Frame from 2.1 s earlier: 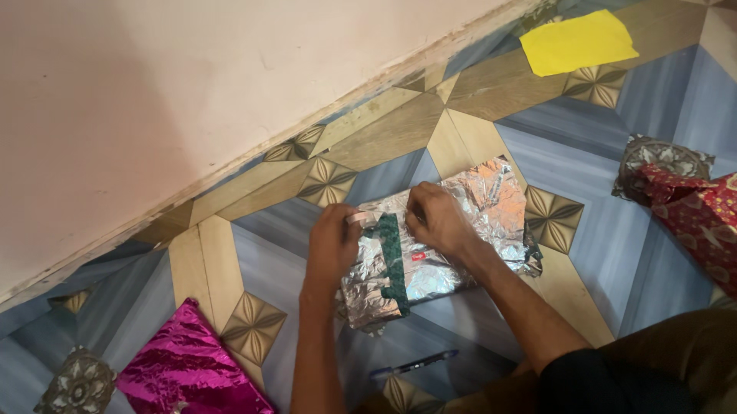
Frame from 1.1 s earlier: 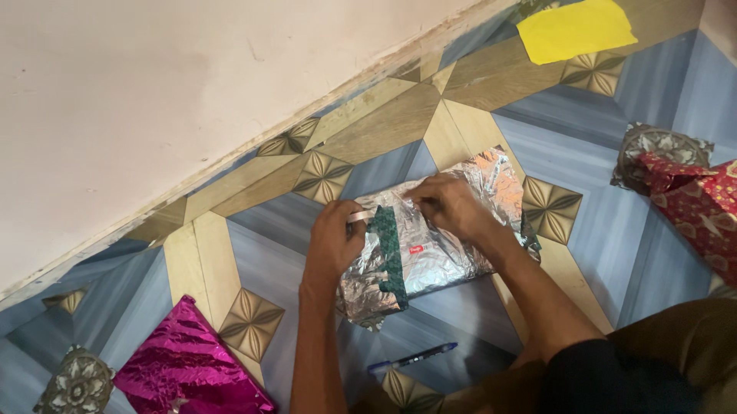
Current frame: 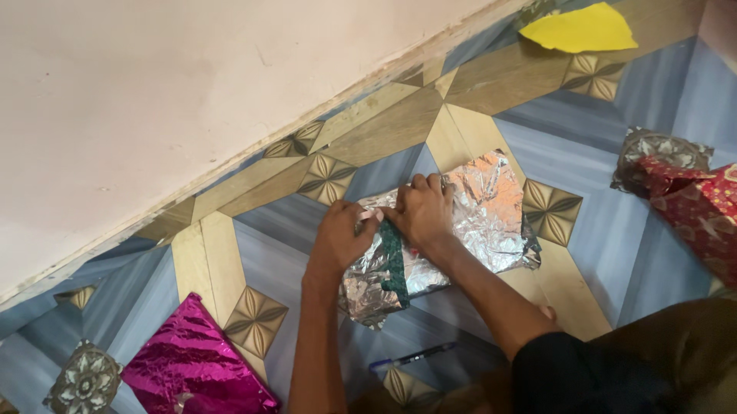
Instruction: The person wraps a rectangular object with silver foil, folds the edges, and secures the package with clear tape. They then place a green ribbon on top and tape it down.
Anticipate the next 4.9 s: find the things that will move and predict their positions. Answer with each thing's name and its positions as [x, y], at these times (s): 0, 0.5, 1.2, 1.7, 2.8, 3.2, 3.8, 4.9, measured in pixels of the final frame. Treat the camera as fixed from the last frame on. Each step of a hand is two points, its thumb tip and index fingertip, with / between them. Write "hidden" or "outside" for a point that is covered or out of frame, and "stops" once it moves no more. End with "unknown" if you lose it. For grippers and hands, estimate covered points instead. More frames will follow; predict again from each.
small roll of clear tape: [366, 215] [352, 216] [348, 216] [346, 218] stops
blue ballpoint pen: [416, 356] [416, 356] [416, 356] [416, 356] [424, 354] [340, 271] [355, 230] [364, 235]
left hand: [375, 220]/[366, 216] [361, 220]/[343, 219] [358, 221]/[330, 214] [353, 222]/[330, 214] [409, 366]/[404, 355] [331, 299]/[328, 277] [336, 241]/[336, 235] [350, 235]/[344, 232]
right hand: [382, 213]/[401, 209] [381, 212]/[401, 201] [388, 224]/[365, 217] [387, 240]/[366, 225] [385, 253]/[358, 225] [385, 255]/[353, 231] [380, 254]/[354, 230] [380, 255]/[361, 236]

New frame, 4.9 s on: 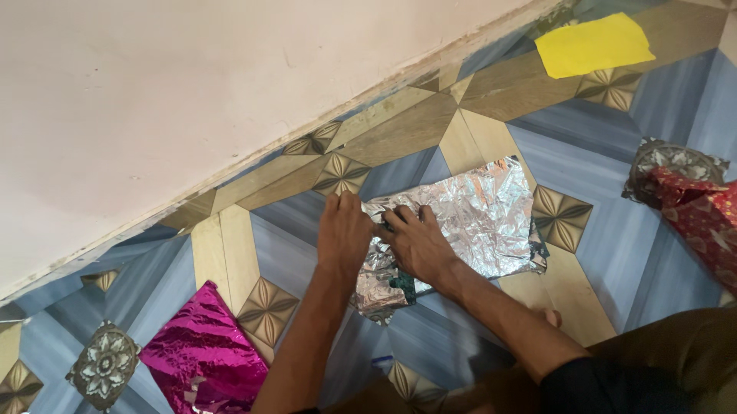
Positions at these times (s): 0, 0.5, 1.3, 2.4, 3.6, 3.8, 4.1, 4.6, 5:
small roll of clear tape: [356, 210] [356, 210] [359, 216] hidden hidden hidden hidden hidden [338, 239]
blue ballpoint pen: [379, 228] [393, 284] [418, 388] stops
left hand: [365, 227]/[359, 224] [342, 235]/[348, 226] [357, 232]/[361, 207] [364, 226]/[356, 225] [356, 224]/[351, 225] [354, 226]/[350, 220] [349, 229]/[347, 216] [346, 228]/[343, 217] [330, 259]/[323, 223]

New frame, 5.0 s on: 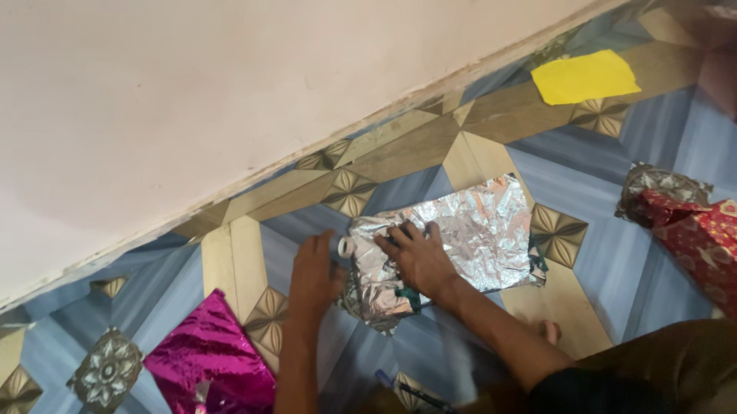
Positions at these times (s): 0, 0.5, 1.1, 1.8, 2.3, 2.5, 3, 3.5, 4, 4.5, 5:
blue ballpoint pen: [424, 397] [437, 401] hidden hidden hidden hidden hidden hidden hidden [322, 258] [344, 268]
left hand: [338, 266]/[332, 232] [424, 380]/[426, 369] [355, 241]/[353, 240] [356, 242]/[359, 240] [365, 240]/[366, 245] [365, 240]/[364, 243] [363, 249]/[356, 231] [357, 243]/[351, 234] [339, 248]/[333, 245] [322, 267]/[317, 262] [358, 269]/[349, 265]
right hand: [399, 264]/[377, 235] [398, 264]/[374, 237] [399, 264]/[376, 237] [399, 264]/[376, 237] [397, 262]/[379, 237] [398, 261]/[380, 238] [399, 266]/[379, 237] [400, 266]/[379, 238] [401, 267]/[379, 238] [403, 267]/[382, 239] [433, 250]/[415, 211]

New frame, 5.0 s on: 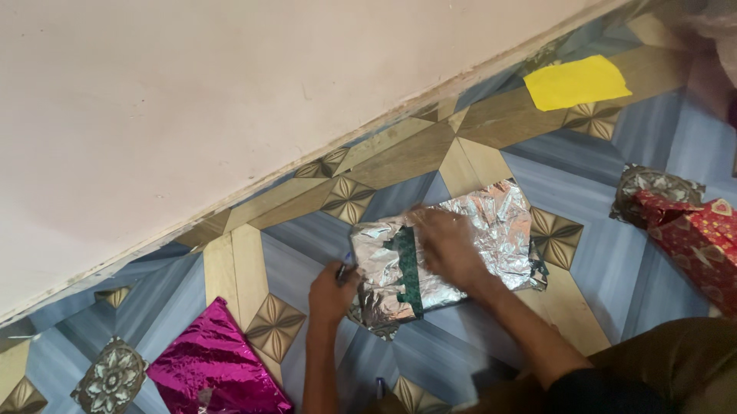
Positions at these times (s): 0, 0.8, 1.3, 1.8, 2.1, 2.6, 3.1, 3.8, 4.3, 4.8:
silver foil-wrapped package: [442, 252] [443, 253] [432, 257] [411, 258] [407, 257] [417, 260] [413, 259] [411, 264] [394, 271] [400, 275]
blue ballpoint pen: [343, 270] [357, 274] [352, 286] [357, 285] [360, 284] [434, 245] [445, 279] hidden hidden hidden
left hand: [357, 271]/[348, 267] [399, 292]/[370, 269] [386, 286]/[346, 274] [386, 302]/[331, 281] [373, 270]/[370, 266] [426, 231]/[428, 214] [454, 271]/[453, 275] [451, 242]/[439, 223] [432, 231]/[419, 229] [449, 225]/[445, 203]
right hand: [430, 252]/[411, 214] [502, 250]/[511, 244] [485, 248]/[506, 239] [461, 247]/[472, 246] [459, 244]/[465, 241] [477, 245]/[480, 240] [476, 235]/[478, 232] [467, 241]/[463, 229] [434, 272]/[432, 235] [425, 272]/[426, 251]

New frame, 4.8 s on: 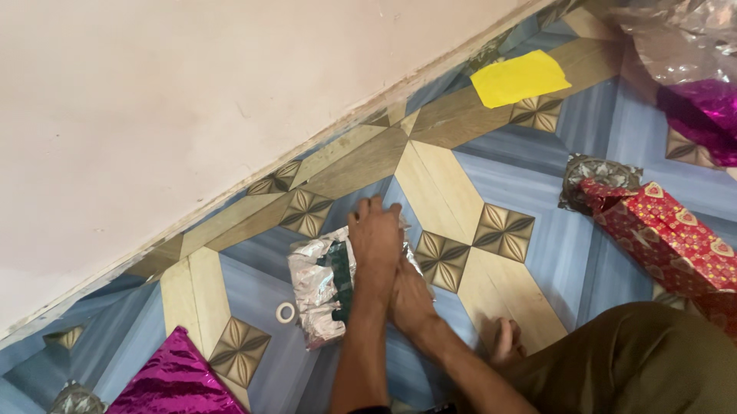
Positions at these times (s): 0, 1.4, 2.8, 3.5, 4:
left hand: [401, 229]/[396, 207] [374, 224]/[377, 224] [361, 237]/[362, 226] [354, 242]/[371, 227] [346, 240]/[362, 233]
right hand: [382, 278]/[382, 256] [398, 303]/[379, 264] [372, 325]/[375, 287] [370, 313]/[375, 274] [350, 297]/[372, 238]

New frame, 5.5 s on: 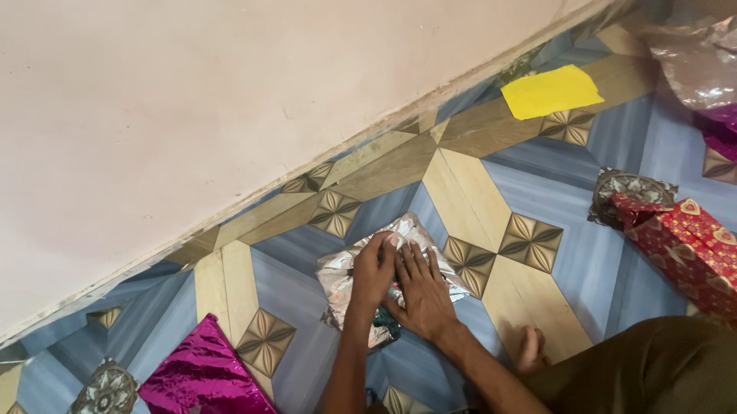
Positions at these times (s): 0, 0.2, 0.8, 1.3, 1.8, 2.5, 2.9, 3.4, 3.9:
left hand: [392, 240]/[393, 233] [395, 239]/[395, 231] [398, 241]/[397, 232] [374, 250]/[386, 235] [392, 234]/[398, 236] [390, 249]/[383, 250] [397, 232]/[394, 233] [403, 234]/[401, 235] [398, 239]/[391, 236]

